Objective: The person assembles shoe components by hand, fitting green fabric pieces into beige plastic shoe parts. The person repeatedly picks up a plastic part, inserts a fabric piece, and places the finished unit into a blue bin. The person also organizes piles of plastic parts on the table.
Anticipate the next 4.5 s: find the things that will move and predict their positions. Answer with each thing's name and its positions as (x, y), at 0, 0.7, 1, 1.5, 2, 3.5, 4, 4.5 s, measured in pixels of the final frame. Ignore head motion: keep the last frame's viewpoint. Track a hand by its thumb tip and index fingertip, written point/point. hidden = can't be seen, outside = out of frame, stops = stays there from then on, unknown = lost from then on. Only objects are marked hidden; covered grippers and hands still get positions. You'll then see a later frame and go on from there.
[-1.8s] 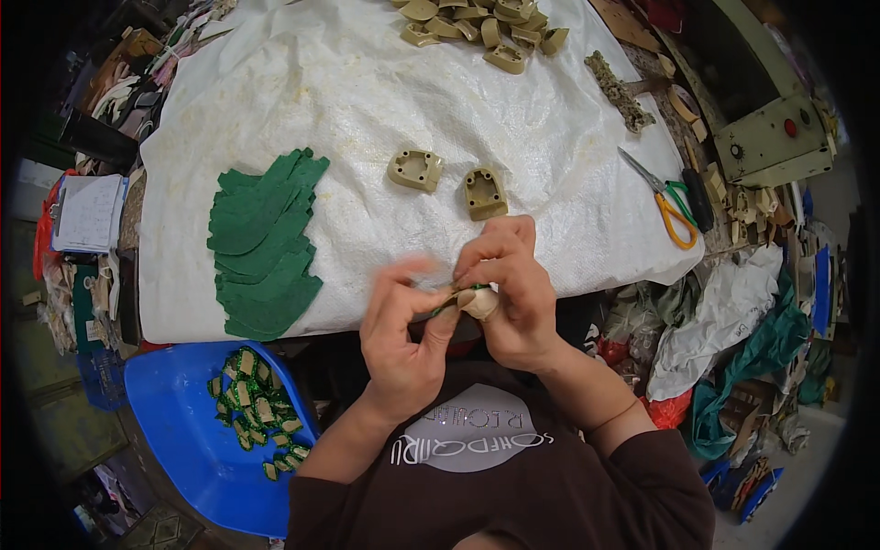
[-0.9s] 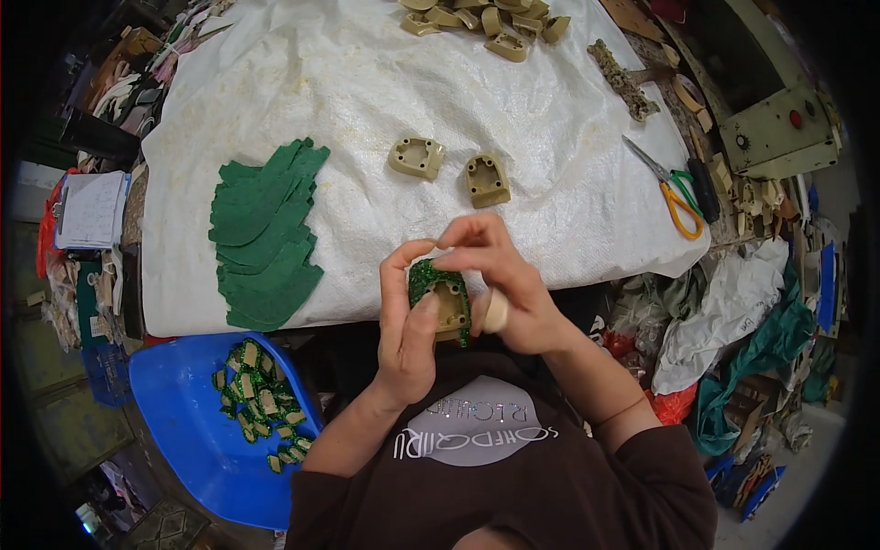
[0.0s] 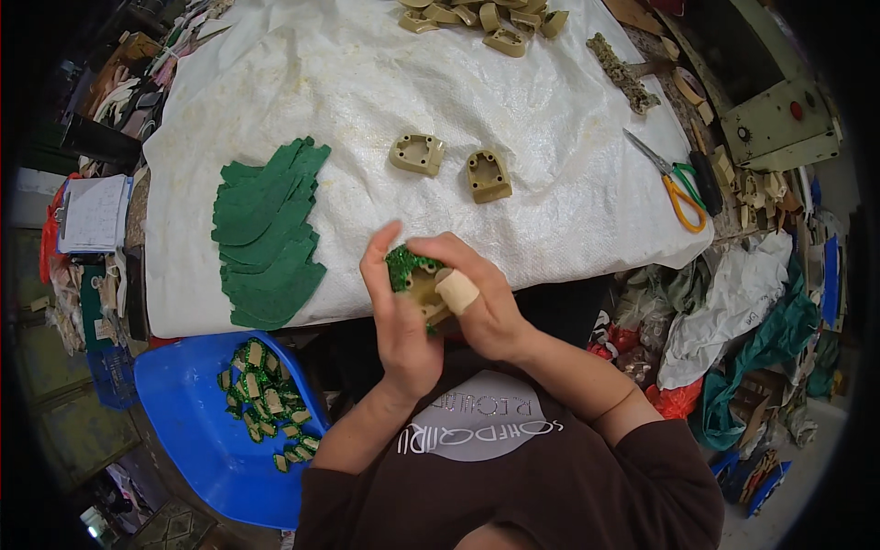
beige heel with green glitter wrap: (424, 287) (439, 295) (436, 300) (451, 284) (438, 276) hidden hidden hidden
beige plastic heel block: (487, 176) (487, 176) (487, 176) (487, 176) (487, 176) (487, 179) (525, 155) (438, 283)
curved green fabric piece: hidden hidden hidden hidden hidden (353, 258) (384, 242) (395, 266)
left hand: (399, 288)/(388, 228) (438, 316)/(424, 261) (446, 316)/(424, 268) (467, 288)/(429, 272) (451, 281)/(411, 271) (338, 259)/(357, 225) (356, 245)/(390, 214) (381, 274)/(416, 242)
right hand: (442, 286)/(412, 246) (450, 255)/(428, 253) (447, 263)/(446, 266) (462, 243)/(430, 245) (438, 292)/(424, 233) (514, 206)/(482, 173) (529, 172)/(524, 128) (451, 275)/(446, 260)

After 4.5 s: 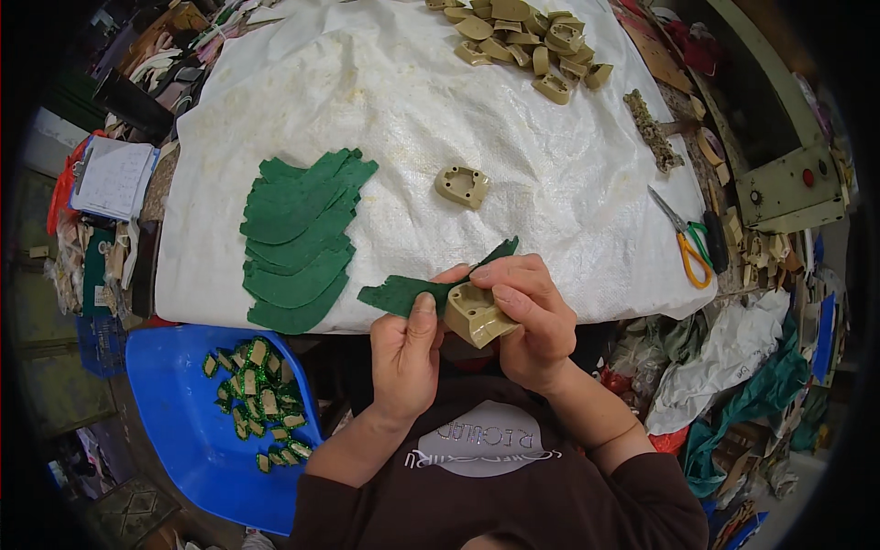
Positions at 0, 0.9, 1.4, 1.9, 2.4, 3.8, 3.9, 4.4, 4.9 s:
beige plastic heel block: (477, 313) (467, 304) (477, 307) (465, 340) (457, 318) (475, 314) (472, 310) (485, 302) (493, 312)
curved green fabric piece: (433, 291) (448, 305) (459, 311) (447, 339) (468, 287) (481, 299) (489, 306) (473, 304) (480, 302)
left hand: (420, 297)/(455, 271) (432, 311)/(438, 298) (456, 316)/(455, 290) (474, 332)/(460, 333) (457, 333)/(447, 335) (469, 327)/(458, 326) (473, 324)/(456, 316) (487, 308)/(467, 303) (495, 342)/(489, 328)
right hand: (486, 307)/(492, 293) (493, 326)/(477, 306) (484, 323)/(477, 304) (485, 342)/(468, 328) (508, 301)/(491, 282) (485, 304)/(469, 252) (505, 300)/(486, 243) (492, 301)/(495, 291) (505, 328)/(495, 246)

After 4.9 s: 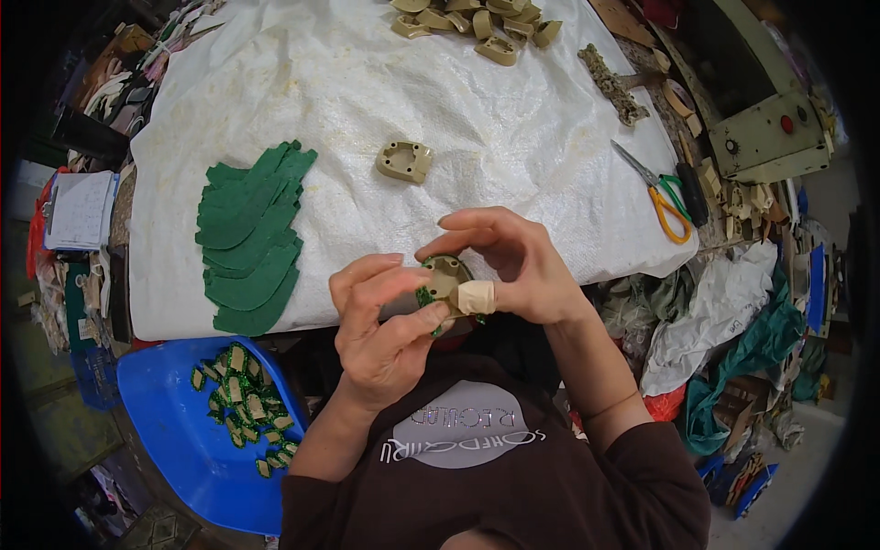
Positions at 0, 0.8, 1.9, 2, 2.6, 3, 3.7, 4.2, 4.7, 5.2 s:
beige plastic heel block: (444, 290) (452, 324) (429, 310) (429, 310) (428, 288) (434, 305) (446, 280) (422, 274) (284, 324) hidden
curved green fabric piece: (429, 280) (431, 308) (409, 297) (410, 296) (446, 284) (427, 325) (457, 298) (435, 291) (298, 322) hidden
left hand: (450, 322)/(442, 307) (409, 316)/(416, 225) (419, 312)/(401, 236) (419, 313)/(401, 235) (463, 322)/(424, 250) (436, 323)/(427, 262) (460, 284)/(431, 260) (446, 273)/(410, 258) (310, 317)/(257, 304) (259, 348)/(253, 338)
right hand: (459, 306)/(440, 220) (435, 283)/(418, 284) (428, 288)/(405, 270) (429, 290)/(404, 270) (438, 312)/(433, 260) (443, 276)/(444, 273) (466, 244)/(438, 243) (441, 258)/(419, 227) (349, 298)/(321, 256) (297, 268)/(278, 264)

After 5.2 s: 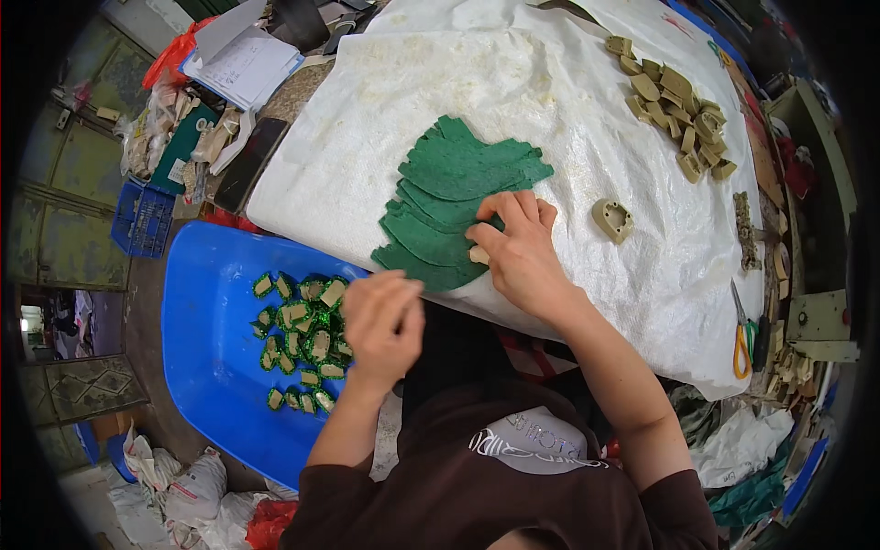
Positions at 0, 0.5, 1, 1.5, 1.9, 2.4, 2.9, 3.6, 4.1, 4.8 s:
beige plastic heel block: (612, 220) (612, 220) (612, 220) (664, 217) (658, 295) (635, 331) (620, 327) (603, 321) (611, 337) (593, 309)
curved green fabric piece: (467, 176) (488, 222) (508, 238) (408, 215) (557, 267) (606, 296) (608, 309) (607, 313) (611, 336) (611, 291)
left hand: (407, 299)/(413, 288) (434, 303)/(434, 269) (521, 247)/(536, 217) (397, 221)/(416, 186) (540, 260)/(573, 246) (596, 304)/(621, 286) (599, 318)/(619, 291) (589, 327)/(603, 307) (608, 340)/(612, 326) (571, 324)/(587, 320)
right hand: (485, 250)/(472, 236) (539, 242)/(542, 229) (637, 245)/(628, 214) (666, 229)/(666, 205) (649, 303)/(656, 271) (631, 329)/(659, 320) (608, 333)/(638, 310) (605, 346)/(607, 333) (610, 352)/(614, 334) (600, 381)/(617, 345)

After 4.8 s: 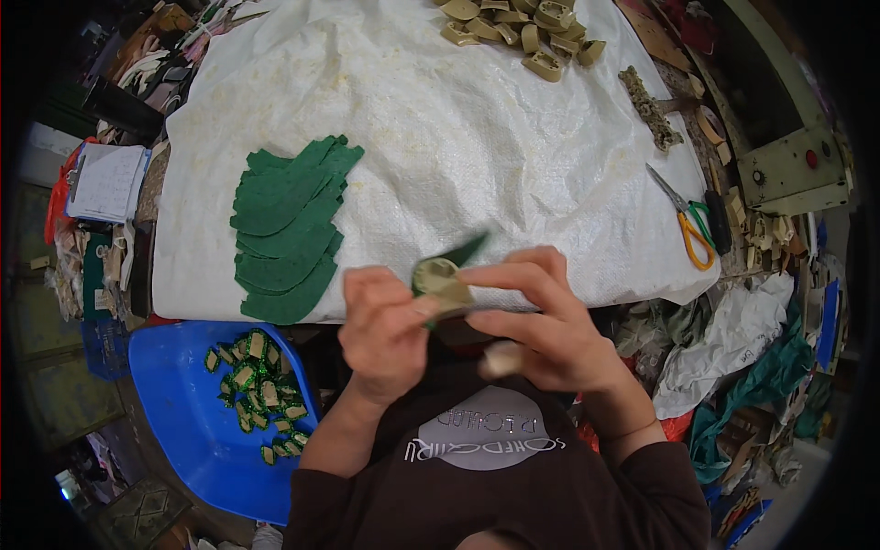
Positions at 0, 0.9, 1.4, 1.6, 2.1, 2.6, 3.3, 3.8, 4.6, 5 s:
beige plastic heel block: (440, 285) (491, 299) (483, 322) (480, 312) (483, 302) (485, 301) (481, 313) (471, 305) (478, 276) (477, 313)
curved green fabric piece: (451, 257) (479, 281) (486, 298) (488, 293) (462, 305) (465, 299) (471, 284) (462, 277) (491, 277) (468, 330)
left hand: (434, 306)/(432, 302) (473, 317)/(478, 319) (468, 328)/(472, 331) (479, 320)/(466, 319) (485, 310)/(464, 296) (485, 322)/(483, 320) (458, 311)/(466, 244) (448, 290)/(443, 234) (495, 324)/(456, 247) (455, 329)/(472, 278)
right hand: (482, 360)/(478, 318) (526, 309)/(492, 279) (500, 326)/(478, 271) (501, 308)/(475, 254) (494, 313)/(497, 292) (508, 315)/(489, 240) (500, 305)/(476, 267) (493, 301)/(456, 269) (497, 289)/(492, 255) (498, 278)/(485, 284)

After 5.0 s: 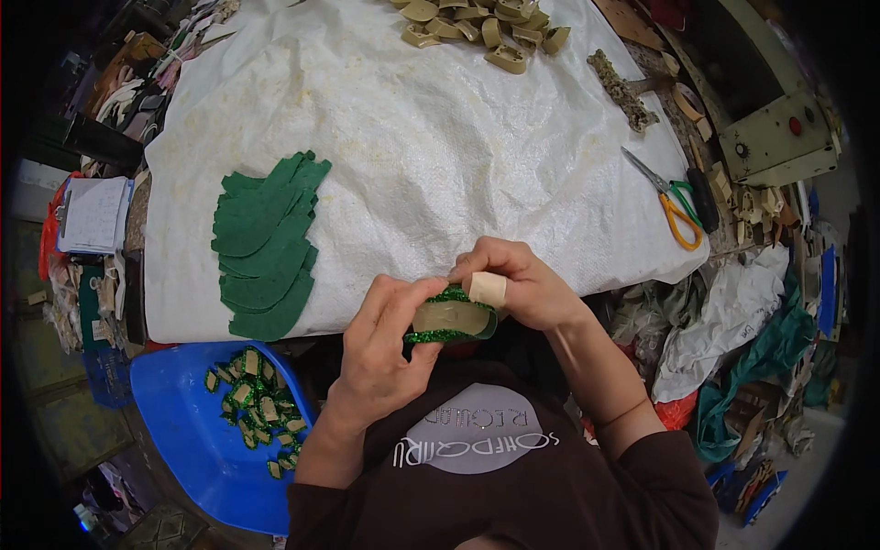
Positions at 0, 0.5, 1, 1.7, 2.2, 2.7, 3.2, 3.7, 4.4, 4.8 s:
beige plastic heel block: (450, 316) (460, 313) (451, 298) (298, 336) hidden hidden hidden hidden hidden hidden
curved green fabric piece: (443, 334) (469, 333) (467, 314) (313, 334) hidden hidden hidden hidden hidden hidden
curved green fabric piece: hidden hidden hidden (272, 221) (272, 221) (366, 174) (368, 217) (414, 221) (439, 212) (418, 212)
left hand: (431, 334)/(439, 282) (468, 326)/(437, 296) (468, 303)/(429, 289) (321, 336)/(276, 325) (231, 332)/(208, 300) (245, 293)/(225, 245) (354, 225)/(376, 185) (405, 224)/(407, 194) (429, 222)/(435, 197) (400, 207)/(420, 189)
right hand: (467, 280)/(456, 287) (479, 272)/(451, 279) (477, 270)/(442, 257) (383, 274)/(343, 253) (314, 259)/(292, 253) (411, 225)/(399, 204) (564, 68)/(561, 59) (560, 39)/(562, 48) outside/(599, 6) (504, 35)/outside

